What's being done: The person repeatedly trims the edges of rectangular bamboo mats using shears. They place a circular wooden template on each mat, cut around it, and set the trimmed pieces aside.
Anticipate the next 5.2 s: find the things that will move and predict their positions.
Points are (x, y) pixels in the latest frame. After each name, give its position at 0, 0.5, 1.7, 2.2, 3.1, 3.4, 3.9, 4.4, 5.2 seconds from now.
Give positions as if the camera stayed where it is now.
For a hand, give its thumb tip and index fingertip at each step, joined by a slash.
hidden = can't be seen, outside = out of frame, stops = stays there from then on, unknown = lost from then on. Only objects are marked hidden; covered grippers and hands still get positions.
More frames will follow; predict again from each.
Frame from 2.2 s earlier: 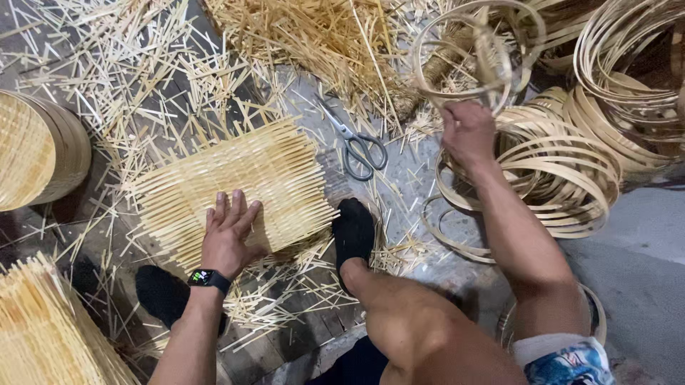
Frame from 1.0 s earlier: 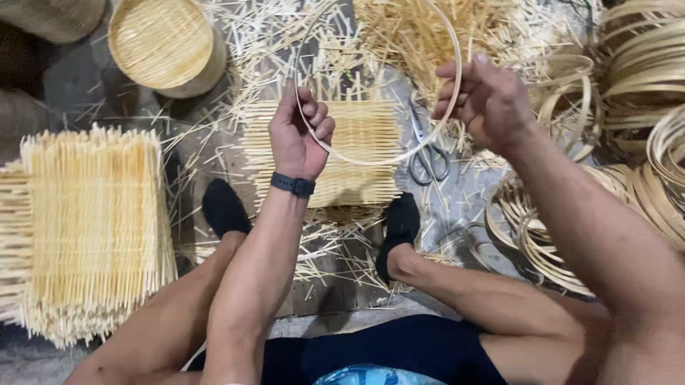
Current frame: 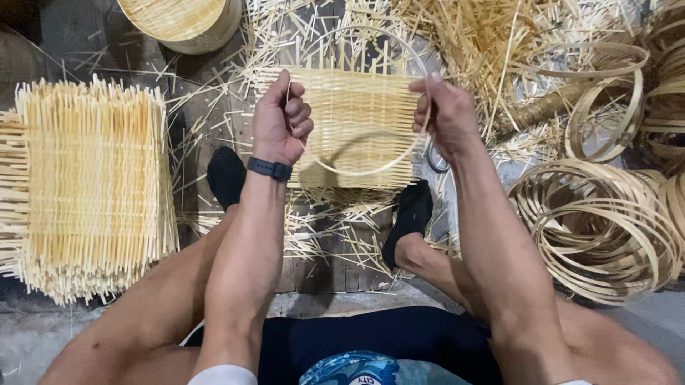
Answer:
thin bamboo hoop: (359, 99) (352, 131) (355, 133) (355, 129) (354, 120) (349, 121) (350, 122) (356, 102) (346, 128)
woven bamboo mat: (345, 128) (345, 128) (345, 128) (348, 121) (351, 119) (348, 119) (349, 121) (356, 103) (343, 122)
left hand: (282, 74)/(292, 91) (302, 127)/(298, 120) (306, 131)/(301, 124) (347, 80)/(347, 67) (348, 63)/(346, 73) (345, 62)/(338, 71) (329, 64)/(320, 83) (360, 87)/(344, 73) (370, 141)/(317, 105)
right hand: (430, 85)/(418, 95) (401, 125)/(403, 112) (405, 132)/(407, 131) (321, 182)/(330, 133) (369, 67)/(368, 67) (376, 72)/(380, 88) (380, 72)/(382, 91) (499, 129)/(508, 133) (434, 176)/(445, 175)

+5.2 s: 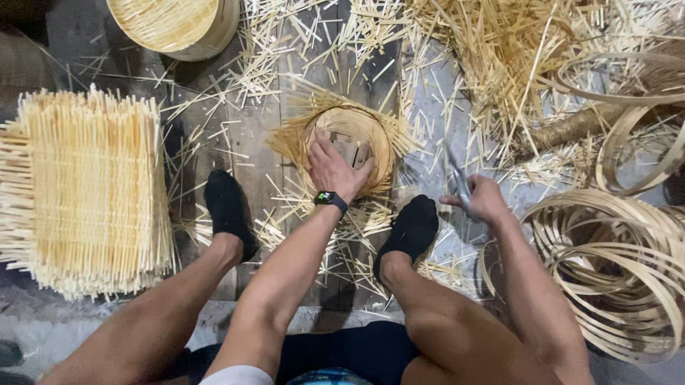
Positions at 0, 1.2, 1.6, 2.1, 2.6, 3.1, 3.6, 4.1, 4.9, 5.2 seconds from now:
thin bamboo hoop: (347, 150) (352, 162) (349, 161) (353, 163) (353, 163) (355, 169) (344, 163) stops
woven bamboo mat: (342, 144) (352, 157) (349, 156) (353, 160) (351, 163) (353, 167) (344, 161) stops
round wooden template: (348, 148) (354, 162) (351, 159) (354, 165) (355, 164) (356, 169) (344, 163) stops
metal shears: (460, 184) (422, 143) (423, 142) (416, 141) (402, 138) (404, 142) (419, 147) (409, 142) (402, 136) (416, 148)
left hand: (373, 164)/(315, 126) (344, 189)/(370, 133) (359, 186)/(349, 122) (342, 181)/(364, 132) (373, 182)/(330, 135) (357, 198)/(356, 134) (362, 195)/(352, 133) (350, 185)/(356, 134) (367, 190)/(363, 145) (366, 192)/(363, 144)
right hand: (449, 197)/(463, 195) (429, 152)/(446, 140) (434, 152)/(449, 140) (434, 157)/(445, 139) (416, 158)/(435, 133) (431, 155)/(440, 140) (431, 155)/(442, 145) (424, 153)/(435, 142) (416, 157)/(436, 130) (423, 164)/(449, 148)

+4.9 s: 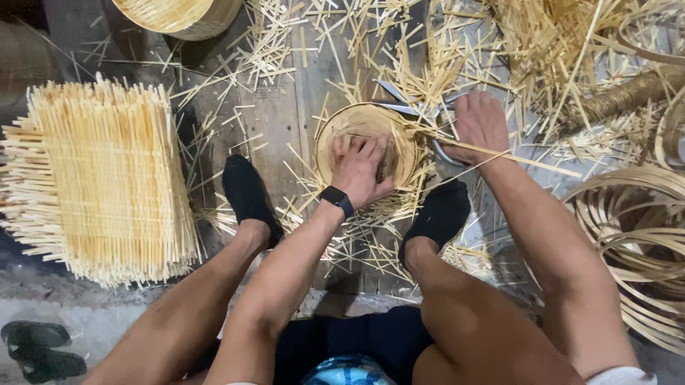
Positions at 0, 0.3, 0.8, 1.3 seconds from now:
metal shears: (428, 118) (444, 130) (434, 131) (469, 119)
left hand: (392, 180)/(386, 132) (391, 182)/(386, 132) (375, 194)/(392, 151) (372, 194)/(393, 158)
right hand: (444, 140)/(467, 109) (452, 148)/(482, 128) (457, 138)/(471, 128) (469, 125)/(490, 123)

